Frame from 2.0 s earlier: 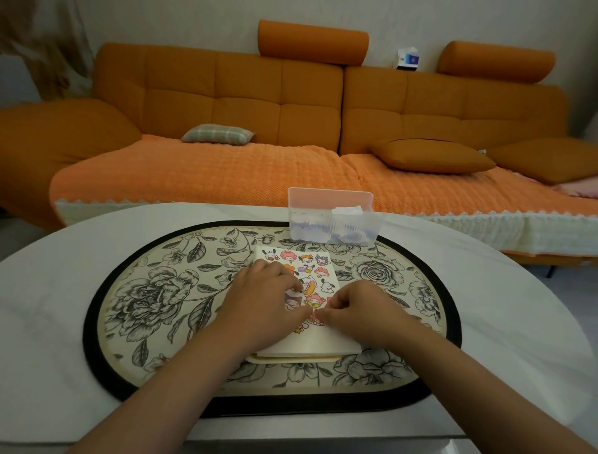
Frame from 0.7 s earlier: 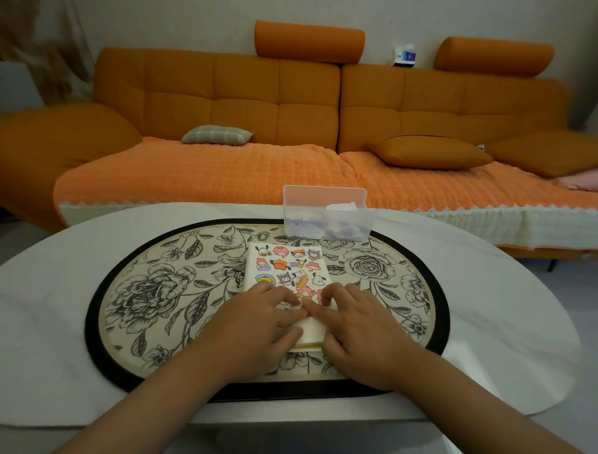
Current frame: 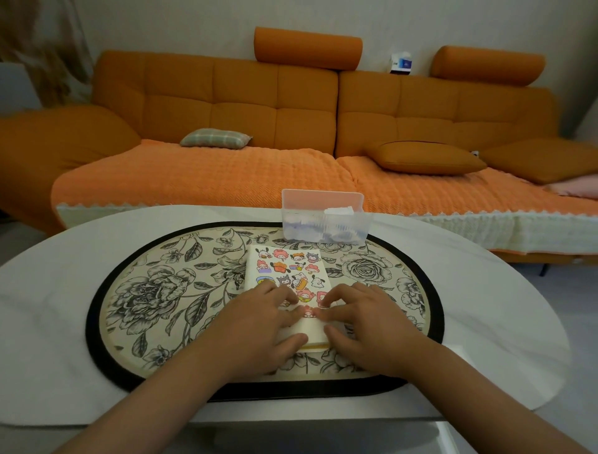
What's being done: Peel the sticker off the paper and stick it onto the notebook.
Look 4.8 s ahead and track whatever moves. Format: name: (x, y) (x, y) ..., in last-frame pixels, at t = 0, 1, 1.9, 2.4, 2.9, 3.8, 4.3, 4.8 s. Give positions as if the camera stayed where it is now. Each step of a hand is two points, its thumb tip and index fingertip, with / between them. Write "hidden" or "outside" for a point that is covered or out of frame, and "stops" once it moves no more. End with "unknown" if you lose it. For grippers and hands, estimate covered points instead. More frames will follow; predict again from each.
white and orange black-eared puppy sticker: (300, 283) (297, 283) (301, 256) (297, 257) (290, 251) stops
left hand: (309, 331)/(309, 306) (288, 280)/(289, 261) (304, 258)/(302, 259) (299, 259)/(296, 262) (294, 250)/(293, 249) (294, 250)/(295, 246) (295, 252)/(297, 248) (292, 247)/(294, 245)
right hand: (324, 323)/(309, 312) (295, 290)/(300, 281) (308, 259)/(306, 268) (300, 261)/(302, 267) (298, 255)/(297, 262) (302, 252)/(296, 261) (299, 250)/(299, 269) (301, 247)/(297, 262)

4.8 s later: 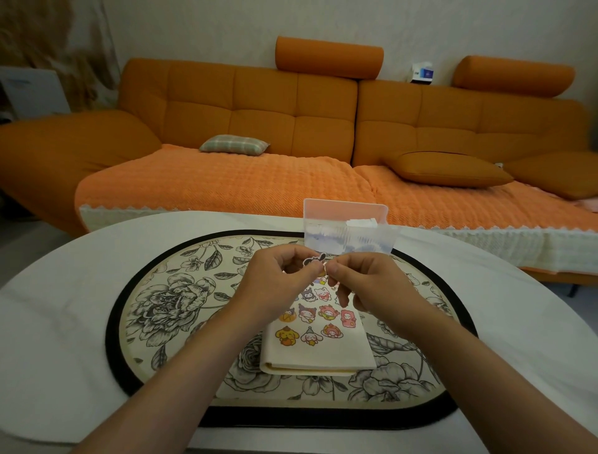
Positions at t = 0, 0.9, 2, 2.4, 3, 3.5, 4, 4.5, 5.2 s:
left hand: (320, 262)/(322, 260) (322, 259)/(321, 255) (319, 263)/(321, 277) (322, 260)/(321, 258) (318, 258)/(318, 257) (320, 259)/(322, 259) (316, 256)/(314, 256) (320, 263)/(325, 269) (319, 265)/(320, 278)
right hand: (330, 263)/(325, 279) (330, 262)/(323, 281) (328, 258)/(320, 268) (332, 257)/(324, 268) (330, 255)/(325, 272) (329, 255)/(324, 274) (330, 255)/(326, 272) (328, 258)/(320, 269) (324, 261)/(317, 268)

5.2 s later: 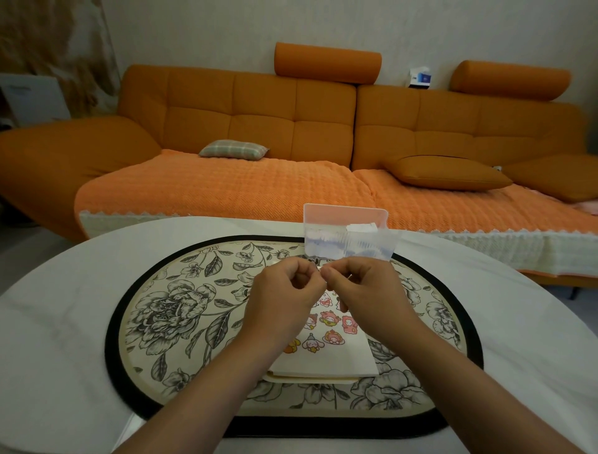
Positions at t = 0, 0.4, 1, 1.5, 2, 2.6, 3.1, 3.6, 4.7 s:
white and orange black-eared puppy sticker: (318, 266) (319, 265) (322, 266) (316, 267) (292, 263) (287, 273) (300, 302) (282, 261) (324, 262)
small white sticker backing paper: hidden hidden hidden hidden (300, 269) (296, 278) (314, 261) hidden hidden
left hand: (320, 271)/(321, 284) (318, 271)/(321, 286) (320, 269)/(322, 271) (316, 268)/(319, 276) (298, 264)/(299, 276) (296, 277)/(296, 289) (296, 302)/(292, 315) (283, 267)/(281, 283) (312, 260)/(317, 274)
right hand: (325, 267)/(318, 274) (325, 267)/(319, 276) (328, 267)/(323, 273) (323, 268)/(321, 272) (298, 274)/(297, 267) (303, 272)/(296, 270) (319, 256)/(314, 254) (331, 213)/(323, 207) (330, 259)/(325, 271)

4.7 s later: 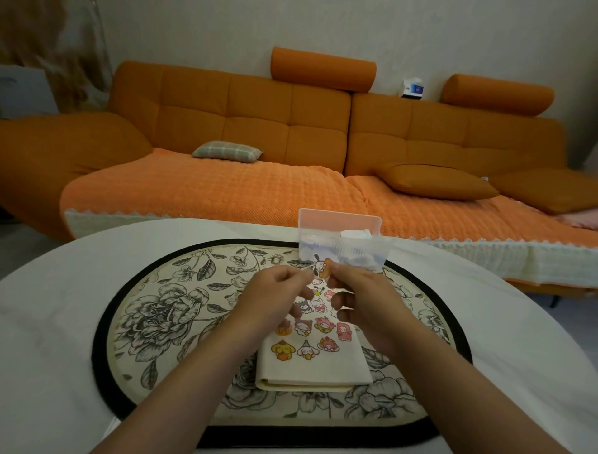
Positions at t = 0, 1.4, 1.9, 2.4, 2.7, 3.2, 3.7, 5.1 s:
white and orange black-eared puppy sticker: (320, 269) (347, 347) (345, 359) stops
left hand: (309, 266)/(313, 280) (325, 312)/(329, 313) (343, 339)/(337, 317) (345, 356)/(347, 336) (342, 383)/(344, 353) (345, 388)/(355, 369) (347, 390)/(343, 356) (292, 295)/(289, 267)
right hand: (327, 266)/(322, 278) (351, 339)/(361, 355) (339, 355)/(353, 363) (351, 359)/(349, 345) (367, 387)/(353, 365) (358, 386)/(343, 347) (363, 385)/(351, 363) (306, 300)/(315, 273)

